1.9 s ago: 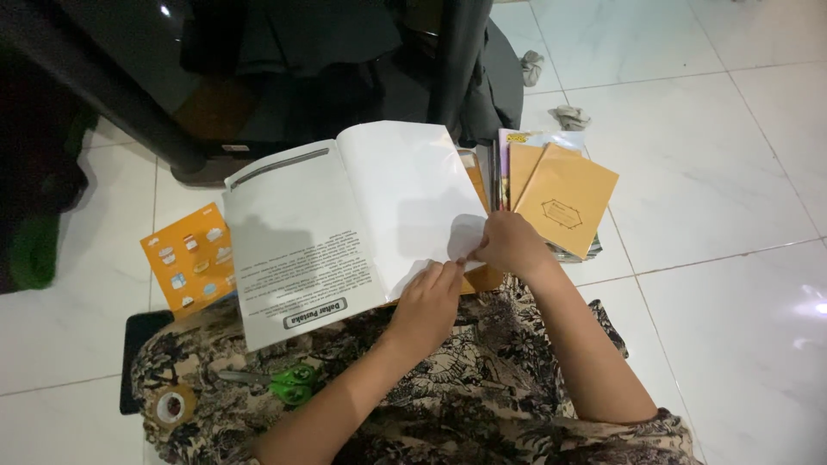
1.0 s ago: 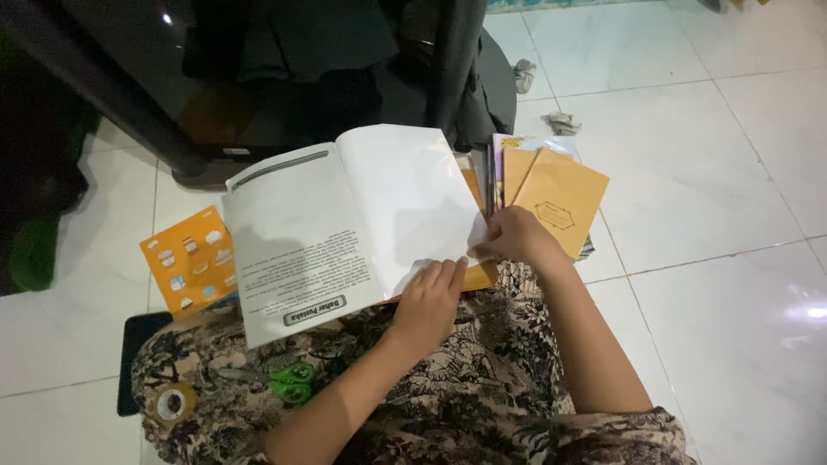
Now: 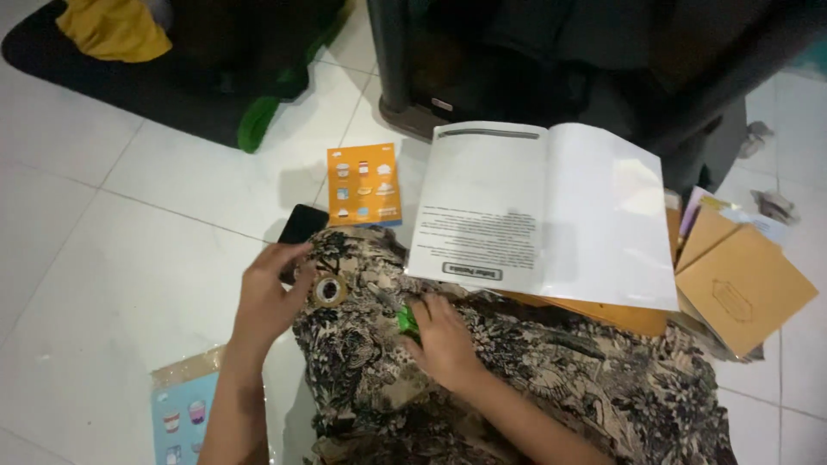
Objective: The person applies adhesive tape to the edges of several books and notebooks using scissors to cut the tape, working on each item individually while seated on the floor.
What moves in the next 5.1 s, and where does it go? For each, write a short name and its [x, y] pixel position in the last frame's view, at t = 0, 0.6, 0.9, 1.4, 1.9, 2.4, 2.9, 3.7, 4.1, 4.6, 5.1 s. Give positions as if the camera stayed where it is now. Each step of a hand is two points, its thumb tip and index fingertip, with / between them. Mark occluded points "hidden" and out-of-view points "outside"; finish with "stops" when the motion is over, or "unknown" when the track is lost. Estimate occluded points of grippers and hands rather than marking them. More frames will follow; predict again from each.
roll of adhesive tape: [328, 291] [339, 289] [368, 295] [447, 303] [469, 309] [467, 311] [443, 346] [413, 353] [409, 357] [402, 357] [391, 357]
green-handled scissors: [404, 318] [383, 282] [404, 288] [505, 267] [526, 264] [528, 257] [502, 264] [495, 348] [488, 339] [478, 339] [466, 337]
left hand: [313, 264]/[310, 245] [349, 301]/[332, 263] [369, 314]/[361, 269] [453, 325]/[458, 282] [476, 331]/[479, 314] [473, 338]/[480, 308] [444, 377]/[485, 298] [410, 380]/[451, 293] [408, 383]/[450, 298] [399, 384]/[444, 298] [389, 378]/[432, 296]
right hand: [406, 339]/[416, 301] [372, 295]/[368, 297] [389, 273]/[381, 285] [480, 273]/[477, 277] [504, 275]/[499, 278] [501, 267]/[498, 271] [483, 278]/[482, 285] [495, 376]/[479, 364] [485, 373]/[465, 358] [478, 372]/[455, 356] [468, 367]/[445, 356]

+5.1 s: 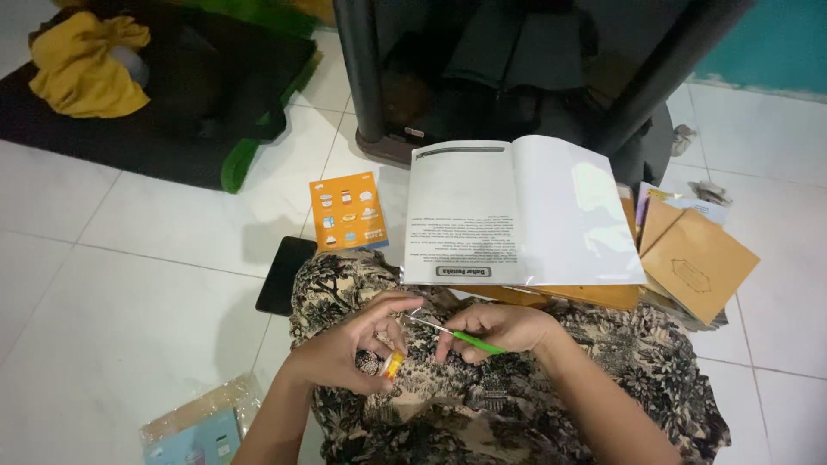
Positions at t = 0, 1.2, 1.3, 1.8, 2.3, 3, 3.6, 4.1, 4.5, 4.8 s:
roll of adhesive tape: [390, 366] [373, 363] [373, 363] [369, 364] [331, 309] stops
green-handled scissors: [459, 336] [437, 330] [437, 331] [435, 333] [418, 326] [437, 340] stops
left hand: [391, 387]/[422, 302] [371, 383]/[401, 299] [370, 383]/[402, 301] [366, 385]/[397, 299] [343, 327]/[347, 250] [390, 309]/[402, 293] [440, 292]/[469, 299] [531, 283]/[537, 259] [535, 280]/[537, 266] [534, 286]/[536, 273]
right hand: [465, 364]/[441, 361] [447, 354]/[425, 360] [447, 355]/[426, 362] [438, 358]/[425, 360] [417, 338]/[420, 323] [416, 315]/[418, 279] [493, 318]/[492, 307] [594, 278]/[590, 276] [558, 281]/[563, 283] [554, 280]/[564, 284]

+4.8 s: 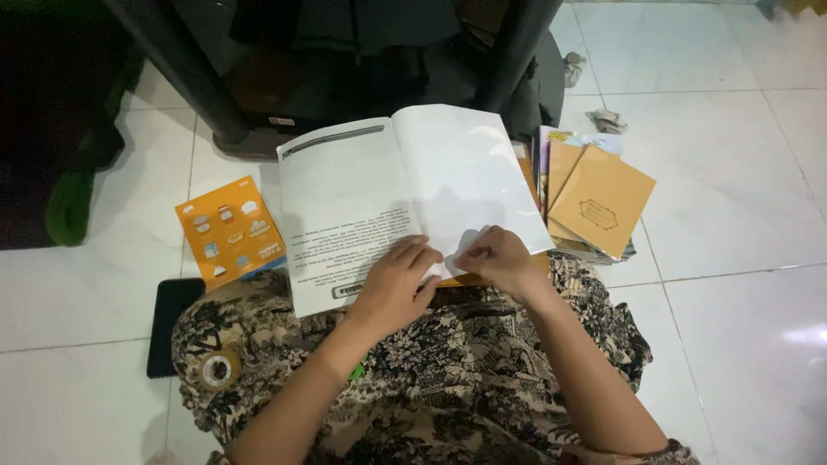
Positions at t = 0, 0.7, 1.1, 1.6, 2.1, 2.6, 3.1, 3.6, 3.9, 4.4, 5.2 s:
plastic-covered Bahasa Arab textbook: [411, 207] [410, 206] [410, 206] [413, 206] [413, 205] [412, 202] [410, 201] [404, 210] [441, 171] [479, 173] [477, 186]
left hand: [437, 278]/[436, 264] [437, 282]/[439, 269] [437, 281]/[441, 266] [430, 282]/[440, 267] [432, 281]/[438, 268] [435, 285]/[439, 263] [312, 270]/[305, 249] [309, 250]/[316, 226] [442, 266]/[428, 213] [487, 261]/[472, 202] [489, 263]/[471, 195]
right hand: [458, 265]/[469, 265] [455, 261]/[466, 262] [453, 261]/[463, 262] [451, 263]/[464, 264] [467, 257]/[475, 256] [475, 288]/[455, 259] [437, 286]/[437, 253] [378, 277]/[356, 252] [479, 229]/[471, 213] [534, 210]/[541, 214] [556, 220]/[584, 214]

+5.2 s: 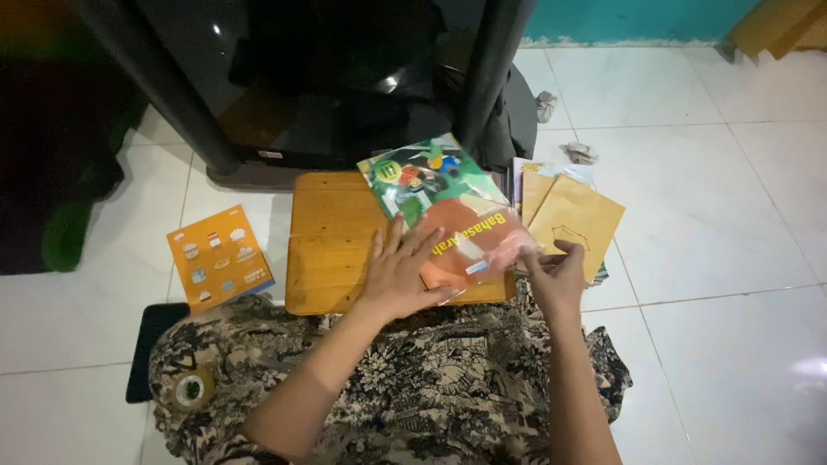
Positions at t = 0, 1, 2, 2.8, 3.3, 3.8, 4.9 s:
plastic-covered Bahasa Arab textbook: [447, 217] [393, 226] [375, 238] [365, 240] [374, 240] [381, 241] [369, 249]
green-handled scissors: [315, 389] [315, 389] [315, 389] [315, 389] [315, 389] [315, 389] [296, 375]
left hand: [455, 294]/[439, 227] [347, 285]/[343, 276] [303, 295]/[279, 294] [294, 301]/[275, 287] [289, 303]/[280, 296] [290, 303]/[282, 295] [213, 418]/[162, 384]
right hand: [524, 251]/[552, 245] [404, 301]/[401, 252] [368, 317]/[349, 299] [314, 345]/[295, 313] [351, 337]/[333, 309] [391, 333]/[379, 309] [293, 397]/[300, 382]

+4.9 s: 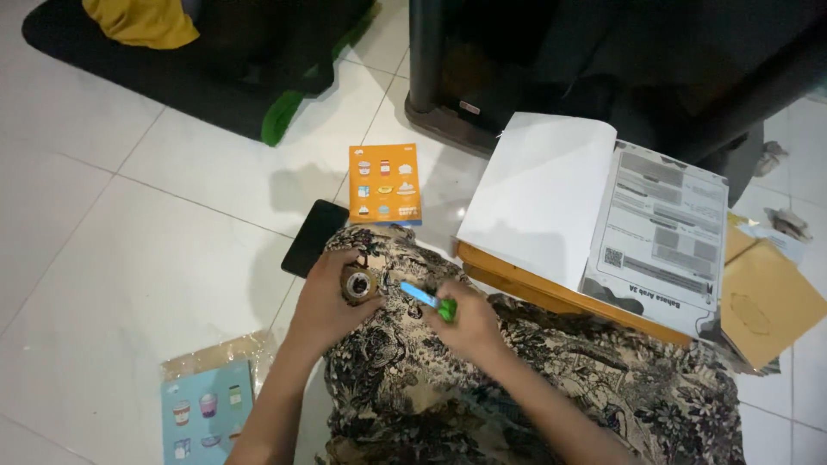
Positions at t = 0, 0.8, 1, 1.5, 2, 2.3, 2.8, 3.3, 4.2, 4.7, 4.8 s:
roll of adhesive tape: [359, 285] [366, 285] [371, 290] [376, 293] [380, 294] [381, 297] [382, 298] [394, 294] [402, 318] [394, 313] [394, 314]
green-handled scissors: [433, 302] [419, 273] [418, 260] [421, 262] [427, 274] [413, 270] [411, 271] [430, 269] [431, 253] stops
left hand: [380, 301]/[355, 255] [380, 300]/[370, 251] [385, 302]/[375, 257] [392, 307]/[384, 254] [390, 311]/[389, 255] [393, 316]/[393, 257] [394, 315]/[395, 256] [405, 311]/[391, 265] [408, 306]/[399, 295] [399, 331]/[403, 278] [398, 332]/[404, 275]
right hand: [430, 318]/[440, 309] [396, 268]/[391, 279] [398, 269]/[397, 276] [404, 265]/[402, 275] [404, 277]/[406, 278] [400, 280]/[405, 281] [400, 286]/[404, 290] [410, 265]/[410, 267] stops

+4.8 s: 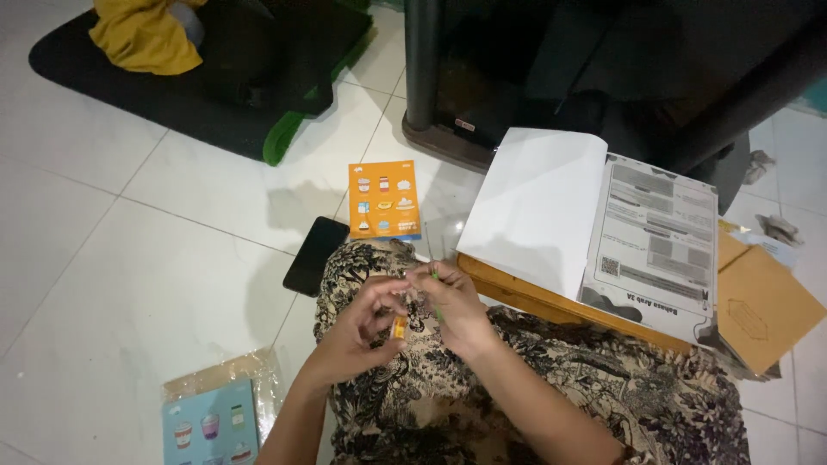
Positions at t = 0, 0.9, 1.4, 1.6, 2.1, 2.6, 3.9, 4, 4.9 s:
plastic-covered Bahasa Arab textbook: [593, 229] [593, 229] [593, 229] [593, 229] [593, 229] [593, 229] [608, 226] [608, 225] [653, 238]
roll of adhesive tape: [399, 328] [386, 339] [388, 345] [390, 345] [378, 330] [369, 308] [349, 302] stops
green-handled scissors: [433, 271] [459, 330] [457, 332] [454, 331] [447, 322] [431, 332] stops
left hand: [404, 346]/[409, 289] [393, 362]/[406, 299] [399, 366]/[415, 303] [400, 367]/[415, 304] [389, 347]/[404, 288] [395, 324]/[396, 266] [463, 256]/[453, 241] [469, 248]/[459, 238] [594, 314]/[609, 275]
right hand: [415, 279]/[413, 282] [469, 357]/[451, 355] [463, 361]/[447, 355] [461, 363]/[446, 355] [446, 350]/[433, 338] [430, 348]/[432, 333] [629, 274]/[653, 241] [632, 279]/[662, 238] [699, 303]/[740, 281]

